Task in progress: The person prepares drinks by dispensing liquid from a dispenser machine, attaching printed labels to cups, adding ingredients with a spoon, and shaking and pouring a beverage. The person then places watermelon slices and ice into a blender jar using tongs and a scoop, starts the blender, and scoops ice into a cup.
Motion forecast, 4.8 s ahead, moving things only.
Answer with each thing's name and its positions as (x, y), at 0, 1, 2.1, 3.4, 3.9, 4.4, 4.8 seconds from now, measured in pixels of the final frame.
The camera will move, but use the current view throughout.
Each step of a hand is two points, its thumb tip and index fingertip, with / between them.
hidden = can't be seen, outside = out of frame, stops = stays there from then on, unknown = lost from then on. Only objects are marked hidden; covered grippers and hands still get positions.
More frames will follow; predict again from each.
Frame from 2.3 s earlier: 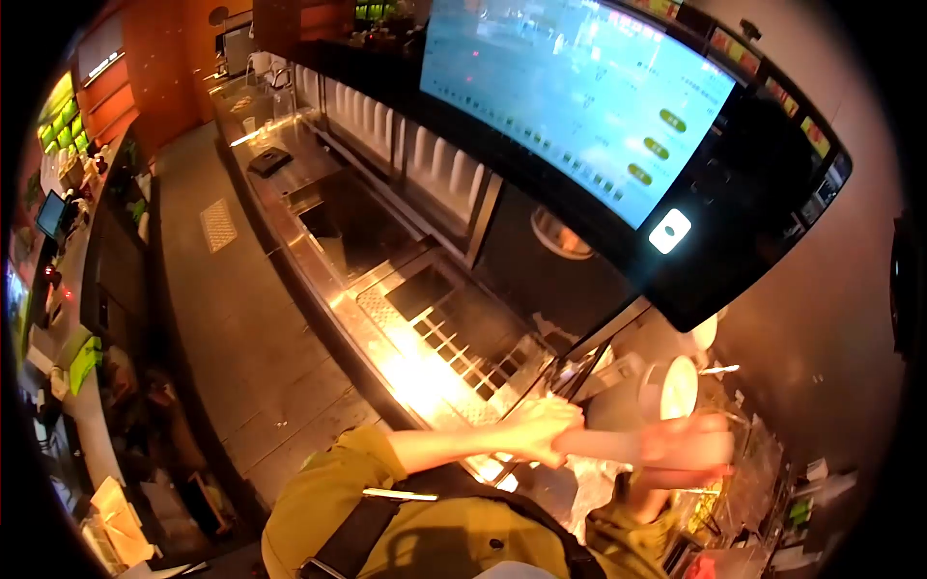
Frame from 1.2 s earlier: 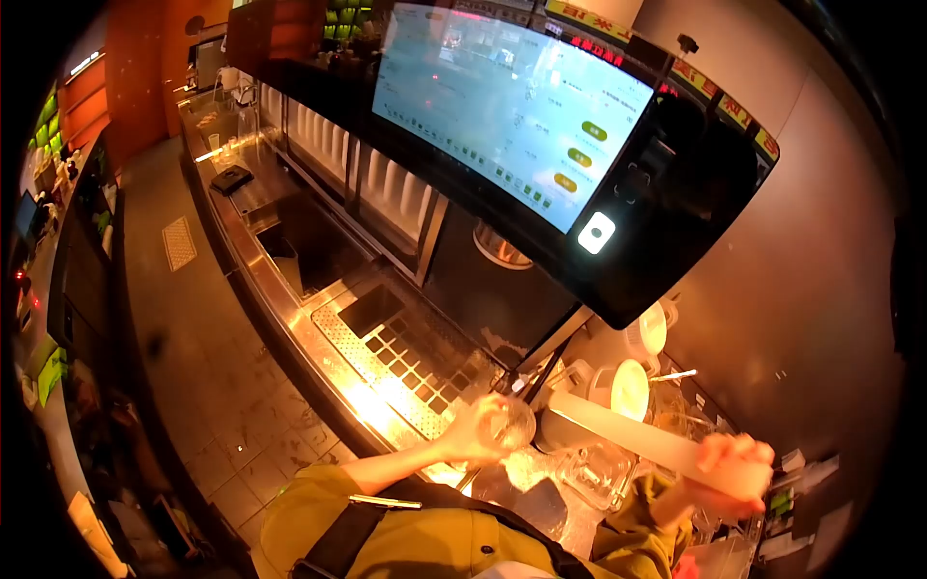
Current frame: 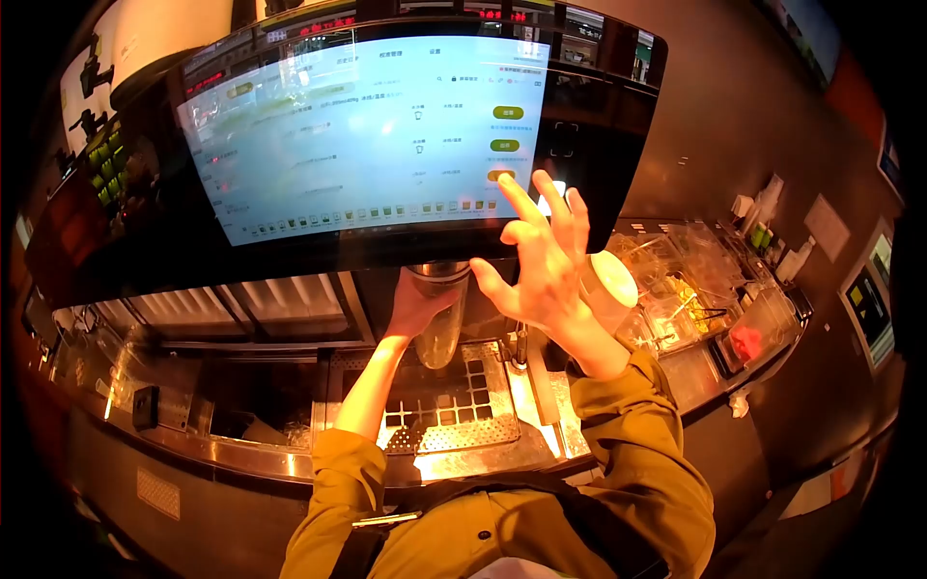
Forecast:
left hand: (460, 293)/(435, 247) (459, 295)/(428, 243) (457, 302)/(429, 256) (677, 437)/(675, 431) (773, 476)/(764, 483) (792, 393)/(794, 394) (799, 368)/(794, 366)
right hand: (487, 258)/(520, 242) (500, 373)/(504, 356) (604, 317)/(615, 302) (735, 439)/(738, 434) (775, 451)/(780, 444) (806, 386)/(804, 388) (798, 343)/(796, 336)

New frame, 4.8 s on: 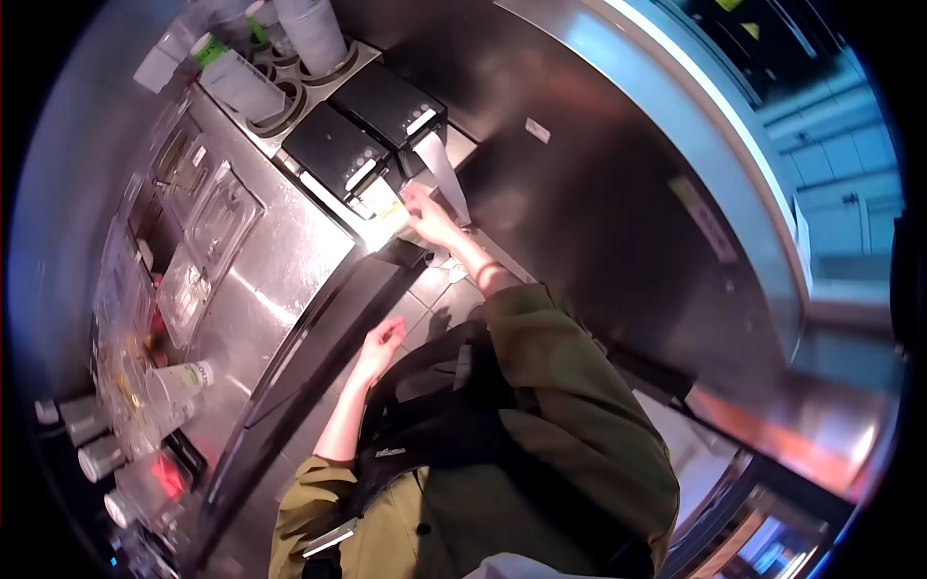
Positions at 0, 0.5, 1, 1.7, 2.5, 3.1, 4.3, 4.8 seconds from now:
green paper cup: hidden hidden hidden hidden hidden hidden (251, 26) (246, 5)
printed sticker label: hidden (484, 290) (484, 291) (498, 310) (465, 299) (483, 256) (321, 120) (322, 126)
white label backing strip: (385, 206) (427, 231) (432, 241) (434, 257) (413, 258) (413, 239) hidden hidden
left hand: (401, 332)/(399, 314) (461, 283)/(468, 274) (453, 284)/(460, 270) (446, 280)/(458, 273) (444, 283)/(456, 272) (462, 276)/(466, 281) (267, 8)/(255, 3) outside
right hand: (414, 222)/(409, 197) (490, 264)/(487, 262) (482, 267)/(470, 248) (507, 298)/(496, 280) (480, 286)/(470, 270) (506, 230)/(513, 225) (334, 99)/(343, 94) (331, 110)/(341, 105)

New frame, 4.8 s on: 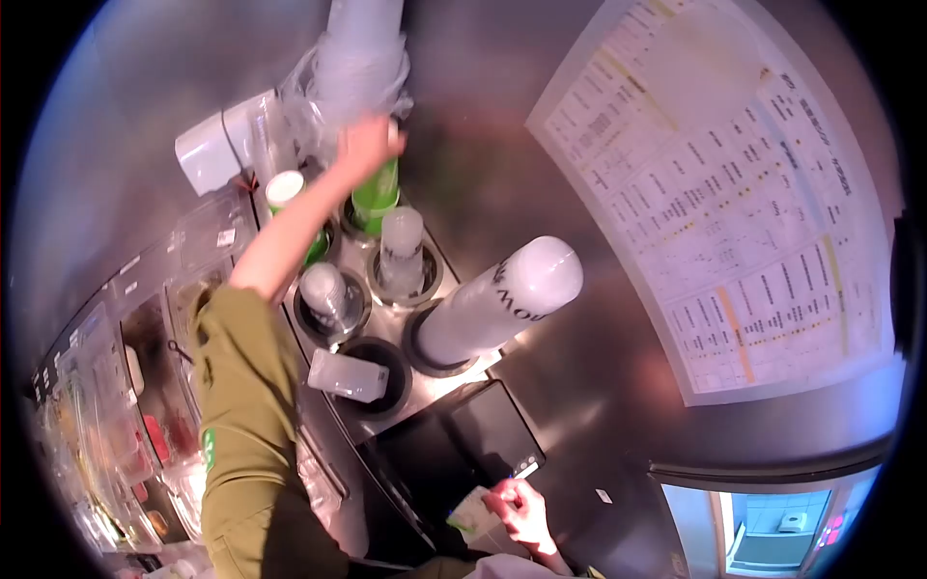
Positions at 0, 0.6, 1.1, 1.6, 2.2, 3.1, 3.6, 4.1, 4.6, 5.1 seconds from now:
green paper cup: (375, 179) (287, 419) outside outside stops
printed sticker label: (475, 514) (392, 511) hidden hidden hidden hidden hidden hidden hidden hidden
printed sticker label: hidden hidden hidden hidden (484, 547) (507, 563) (514, 572) (509, 561) (542, 520) (504, 492)
white label backing strip: hidden hidden hidden (462, 522) (472, 528) (489, 548) (496, 558) (477, 530) hidden hidden
left hand: (402, 141)/(383, 124) (230, 491)/(268, 464) outside outside (452, 574)/(450, 564) (494, 562)/(498, 552) (505, 568)/(509, 555) (486, 546)/(486, 545) (428, 252)/(410, 227) (461, 204)/(433, 172)
right hand: (486, 499)/(495, 495) (410, 511)/(444, 466) outside (475, 549)/(472, 536) (492, 538)/(494, 534) (519, 563)/(515, 556) (523, 567)/(523, 560) outside (564, 514)/(566, 506) (527, 493)/(528, 486)

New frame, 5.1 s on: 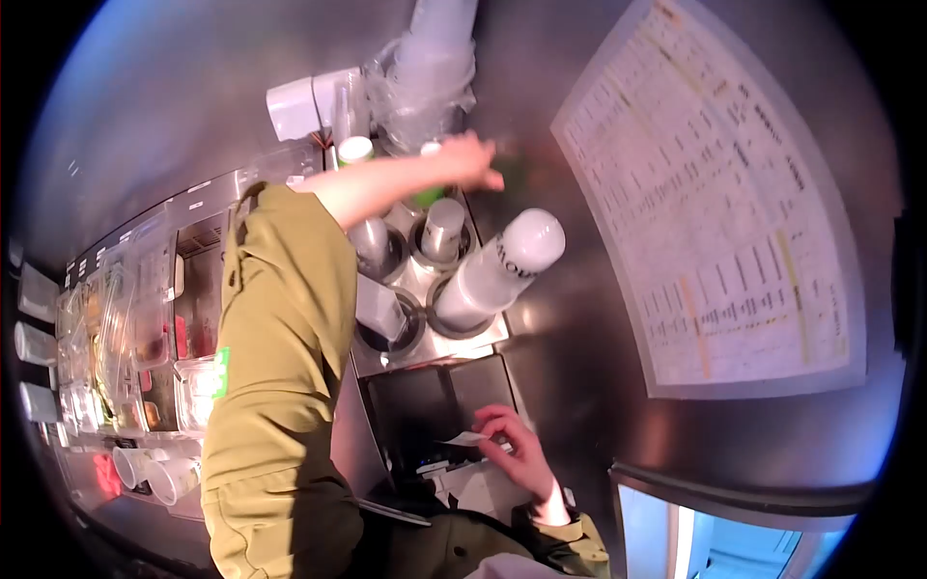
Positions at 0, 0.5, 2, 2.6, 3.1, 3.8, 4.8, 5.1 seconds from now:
translucent plastic cup with logo: (443, 227) (435, 244) outside hidden hidden hidden (50, 389) (47, 381)
printed sticker label: (465, 439) hidden hidden hidden hidden hidden (51, 397) (48, 389)
clear food pan lid: hidden hidden hidden hidden hidden hidden (45, 318) (40, 296)
left hand: (496, 193)/(479, 163) (473, 238)/(473, 210) unknown
right hand: (485, 447)/(488, 440) (461, 416)/(461, 412) unknown

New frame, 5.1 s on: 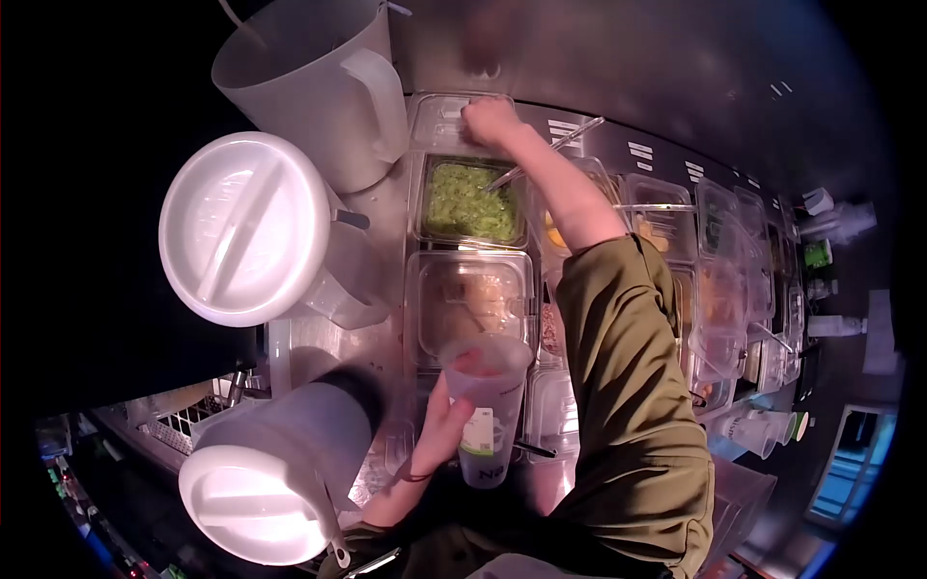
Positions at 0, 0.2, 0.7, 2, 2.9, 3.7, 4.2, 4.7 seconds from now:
clear shaker cup: (159, 379) (159, 379) (159, 379) (159, 379) (159, 379) (133, 397) (72, 404) (62, 369)
translucent plastic cup with logo: (485, 408) (463, 390) (459, 348) (482, 213) outside (122, 535) hidden hidden
printed sticker label: (478, 431) (463, 417) hidden hidden hidden hidden hidden hidden
long metal spoon: (547, 151) (547, 151) (503, 191) (598, 205) hidden hidden hidden hidden
left hand: (467, 398)/(471, 355) (450, 384)/(454, 341) (487, 365)/(435, 317) (517, 214)/(423, 168) outside (125, 440)/(108, 427) (68, 427)/(59, 428) (55, 386)/(46, 380)
right hand: (470, 128)/(474, 123) (515, 135)/(536, 129) (545, 208)/(545, 202) (696, 237)/(694, 234) outside (170, 530)/(133, 510) unknown

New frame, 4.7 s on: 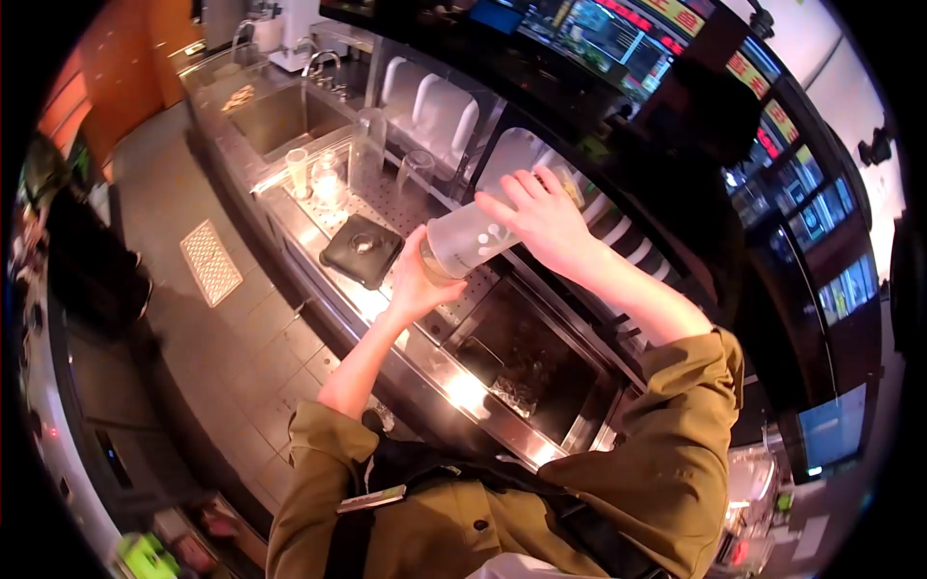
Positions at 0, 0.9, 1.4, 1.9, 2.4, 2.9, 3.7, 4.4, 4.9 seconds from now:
clear shaker cup: (439, 262) (427, 226) (433, 228) (435, 240) (441, 257) (439, 255) (433, 254) (433, 239) (433, 239)
translucent plastic cup with logo: (490, 229) (461, 201) (475, 233) stops
metal ice scoop: hidden hidden hidden (473, 364) (522, 370) (525, 410) (498, 220) (524, 347) hidden
left hand: (462, 286)/(423, 232) (438, 251)/(406, 181) (442, 252)/(417, 187) (446, 245)/(420, 195) (459, 246)/(447, 197) (463, 220)/(444, 192) (439, 186)/(437, 186) (320, 220)/(315, 217) (338, 192)/(326, 176)
right hand: (520, 218)/(488, 197) (503, 214)/(479, 175) (456, 265)/(479, 240) (461, 367)/(470, 370) (531, 380)/(537, 378) (539, 395)/(535, 396) (538, 207)/(542, 210) (548, 341)/(552, 347) (502, 311)/(514, 308)

